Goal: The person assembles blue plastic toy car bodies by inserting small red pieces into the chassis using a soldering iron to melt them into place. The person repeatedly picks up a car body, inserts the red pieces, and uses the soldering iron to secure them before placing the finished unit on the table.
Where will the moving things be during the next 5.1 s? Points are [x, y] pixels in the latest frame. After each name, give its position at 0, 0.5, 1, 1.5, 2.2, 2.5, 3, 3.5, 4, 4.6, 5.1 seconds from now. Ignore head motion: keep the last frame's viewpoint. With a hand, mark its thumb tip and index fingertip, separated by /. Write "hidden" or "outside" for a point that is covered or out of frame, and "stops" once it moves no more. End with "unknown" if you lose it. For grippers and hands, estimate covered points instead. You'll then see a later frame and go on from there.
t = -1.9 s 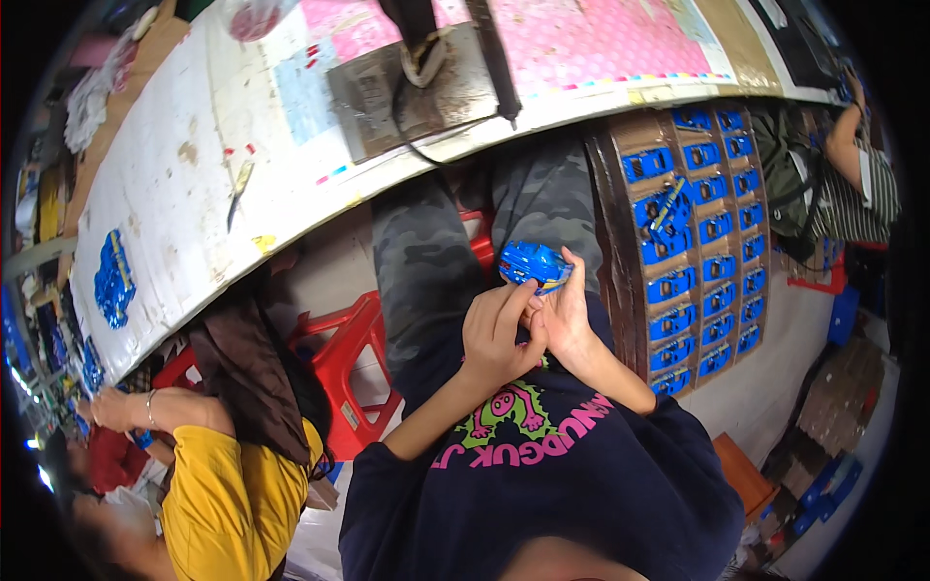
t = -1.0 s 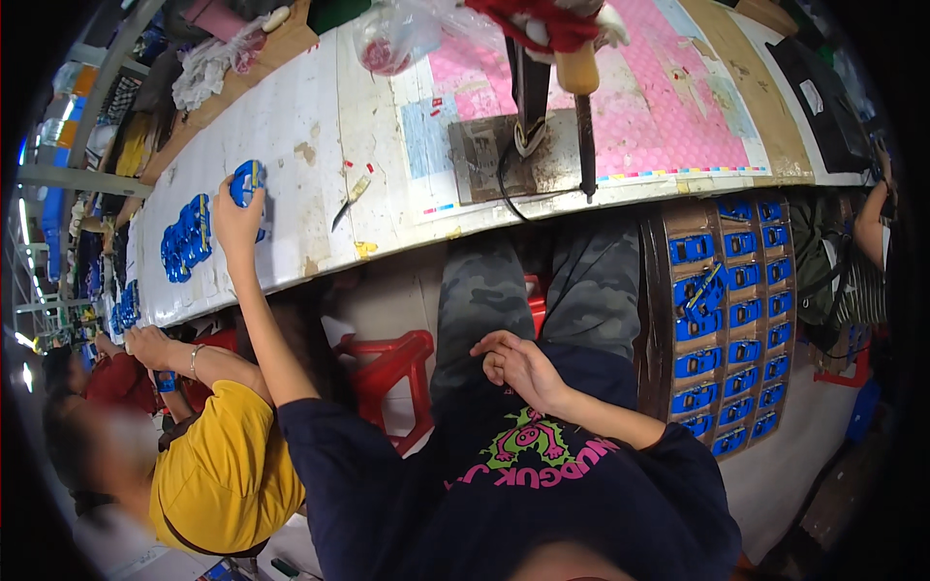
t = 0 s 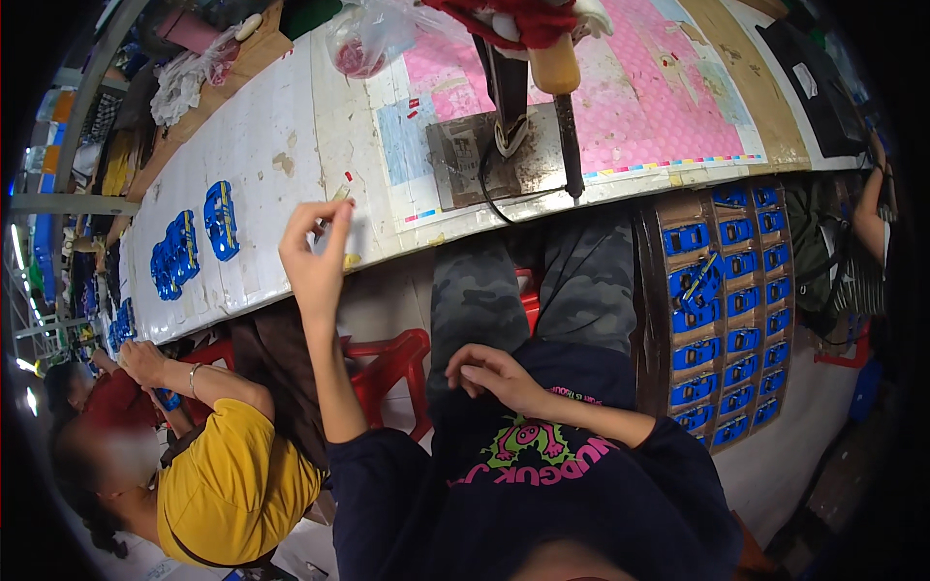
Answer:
blue toy car body: hidden hidden [746, 91] [746, 91] [746, 91] [746, 91] [746, 91] [754, 98] [656, 363] [617, 397] [609, 400]
small red plastic piece: [350, 202] [417, 316] [415, 312] [419, 312] [421, 310] [420, 312] [405, 315] [414, 327] [490, 354] [581, 382] [578, 386]
left hand: [346, 211]/[346, 210] [407, 323]/[404, 312] [411, 328]/[409, 314] [413, 319]/[410, 307] [422, 315]/[417, 317] [415, 312]/[408, 317] [395, 311]/[391, 314] [406, 322]/[402, 323] [545, 345]/[539, 340] [574, 384]/[571, 377] [563, 395]/[565, 376]
right hand: [465, 370]/[450, 370] [430, 322]/[426, 300] [420, 319]/[425, 307] [431, 307]/[424, 304] [432, 307]/[422, 304] [436, 319]/[431, 316] [754, 150]/[751, 144] [786, 121]/[766, 117] [676, 408]/[653, 311] [614, 446]/[605, 375] [613, 443]/[591, 389]

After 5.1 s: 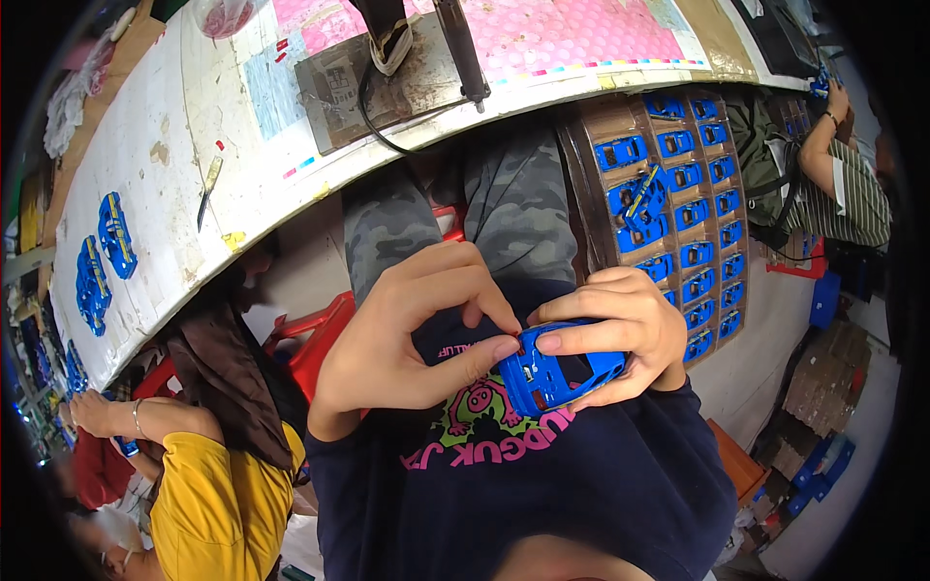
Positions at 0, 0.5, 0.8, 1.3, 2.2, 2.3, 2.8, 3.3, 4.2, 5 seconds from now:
blue toy car body: [564, 367] [554, 381] [566, 366] [586, 358] [599, 330] [595, 320] [521, 198] [539, 125] [568, 141] [569, 141]
small red plastic piece: [520, 344] [516, 373] [532, 367] [552, 366] [571, 359] hidden hidden hidden hidden hidden
left hand: [503, 358]/[502, 333] [508, 391]/[528, 334] [510, 352]/[525, 300] [532, 399]/[548, 361] [559, 384]/[573, 334] [552, 359]/[564, 317] [446, 206]/[443, 196] [428, 164]/[445, 131] [411, 154]/[465, 107] [415, 154]/[465, 108]
right hand: [577, 400]/[537, 345] [580, 416]/[532, 366] [615, 408]/[540, 348] [634, 394]/[547, 344] [641, 345]/[526, 281] [632, 329]/[517, 269] [562, 255]/[542, 161] [532, 166]/[568, 102] [526, 192]/[591, 81] [529, 193]/[594, 78]

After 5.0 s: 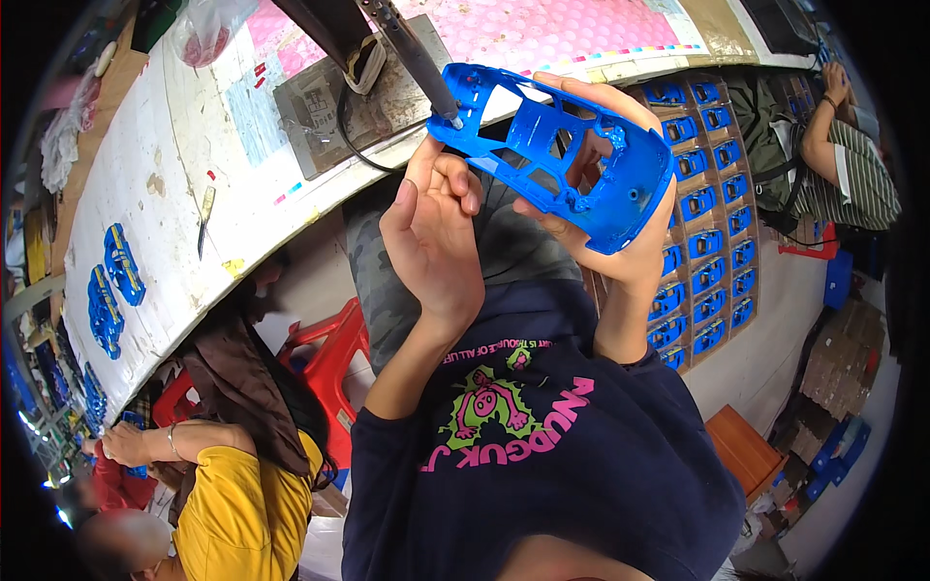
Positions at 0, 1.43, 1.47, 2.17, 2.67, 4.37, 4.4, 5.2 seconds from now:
blue toy car body: [552, 153] [540, 167] [539, 173] [458, 263] [370, 287] [143, 250] stops
small red plastic piece: [211, 174] [211, 174] [211, 174] [211, 174] [211, 174] [198, 169] [203, 174] [202, 297]
left hand: [395, 177]/[447, 119] [440, 190]/[464, 155] [448, 193]/[467, 164] [451, 302]/[409, 299] [379, 301]/[299, 291] [197, 172]/[201, 168] [196, 178]/[201, 172] [191, 304]/[200, 290]
right hand: [515, 208]/[575, 81] [521, 209]/[562, 116] [520, 213]/[558, 126] [513, 248]/[455, 246] [429, 316]/[388, 298] [447, 318]/[434, 312] [440, 324]/[427, 318] [237, 229]/[217, 218]

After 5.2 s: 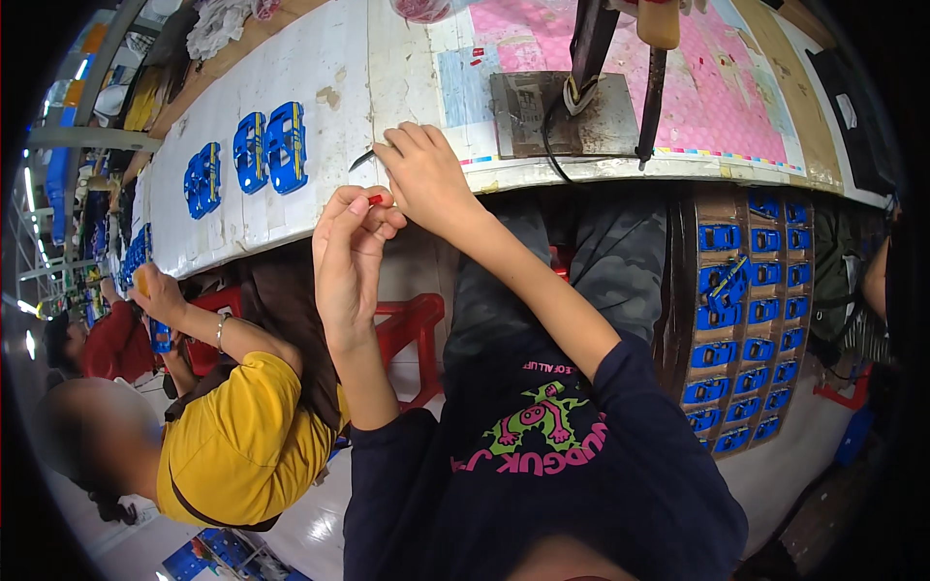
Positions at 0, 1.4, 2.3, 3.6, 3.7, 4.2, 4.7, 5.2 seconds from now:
small red plastic piece: [375, 199] [396, 191] [428, 214] [440, 181] [441, 181] [441, 183] [441, 184] [383, 212]
small knife with taped handle: [371, 155] [442, 220] [466, 222] [460, 200] [461, 200] [457, 203] [455, 204] [430, 204]
left hand: [355, 200]/[369, 194] [379, 204]/[383, 184] [423, 221]/[407, 205] [434, 191]/[433, 185] [435, 191]/[434, 185] [436, 190]/[435, 186] [435, 190]/[434, 184] [378, 217]/[376, 214]
right hand: [399, 170]/[387, 152] [438, 220]/[451, 213] [441, 224]/[443, 216] [461, 214]/[469, 223] [461, 216]/[468, 224] [457, 228]/[464, 232] [458, 231]/[464, 231] [436, 226]/[443, 220]

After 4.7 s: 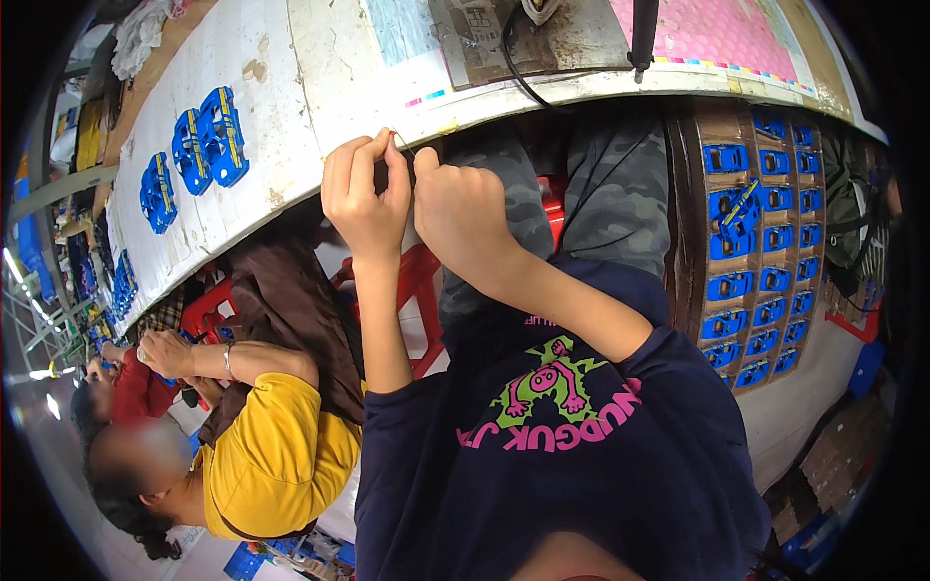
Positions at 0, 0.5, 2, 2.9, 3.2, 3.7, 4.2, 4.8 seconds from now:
small red plastic piece: [392, 134] [329, 183] [458, 237] [395, 64] [404, 68] [399, 73] [386, 82] [383, 75]
small knife with taped handle: [413, 154] [380, 161] [301, 93] stops
left hand: [388, 142]/[385, 136] [327, 189]/[322, 187] [459, 236]/[442, 237] [389, 70]/[381, 70] [400, 74]/[392, 71] [397, 75]/[388, 77] [391, 81]/[383, 85] [378, 81]/[371, 85]
right hand: [425, 183]/[432, 182] [395, 184]/[402, 176] [576, 205]/[576, 203] [577, 196]/[575, 197] [576, 196]/[576, 196] [574, 198]/[574, 196] [582, 208]/[577, 212] [779, 32]/[783, 17]

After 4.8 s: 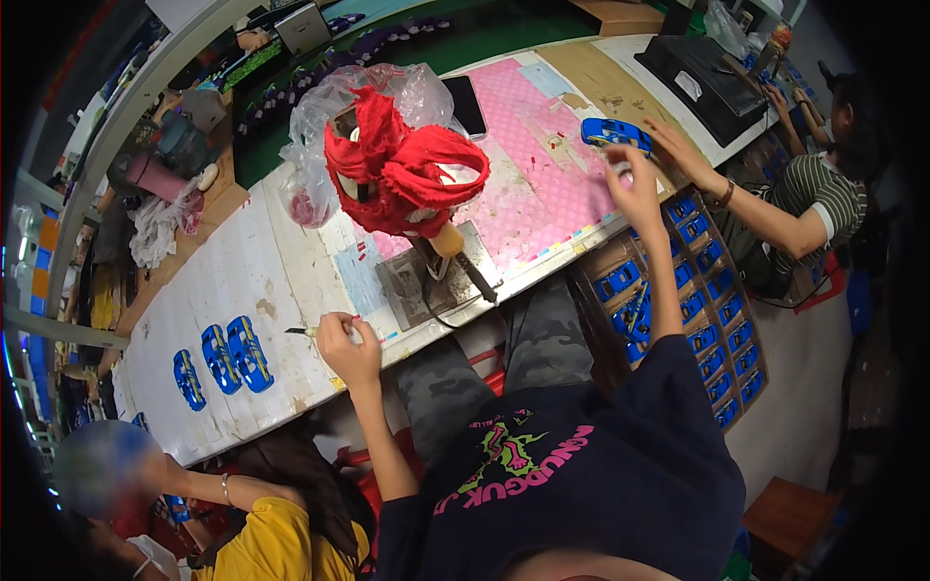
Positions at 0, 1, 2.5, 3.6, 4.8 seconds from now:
blue toy car body: [616, 137] [636, 311] [574, 427] [574, 430] [575, 437]
small red plastic piece: [356, 318] hidden [512, 415] [527, 425] hidden
left hand: [353, 322]/[350, 326] [479, 390]/[466, 385] [502, 414]/[501, 415] [518, 427]/[517, 424] [550, 461]/[543, 417]
right hand: [607, 168]/[608, 150] [666, 286]/[608, 297] [636, 428]/[583, 391] [628, 438]/[603, 411] [630, 434]/[610, 408]

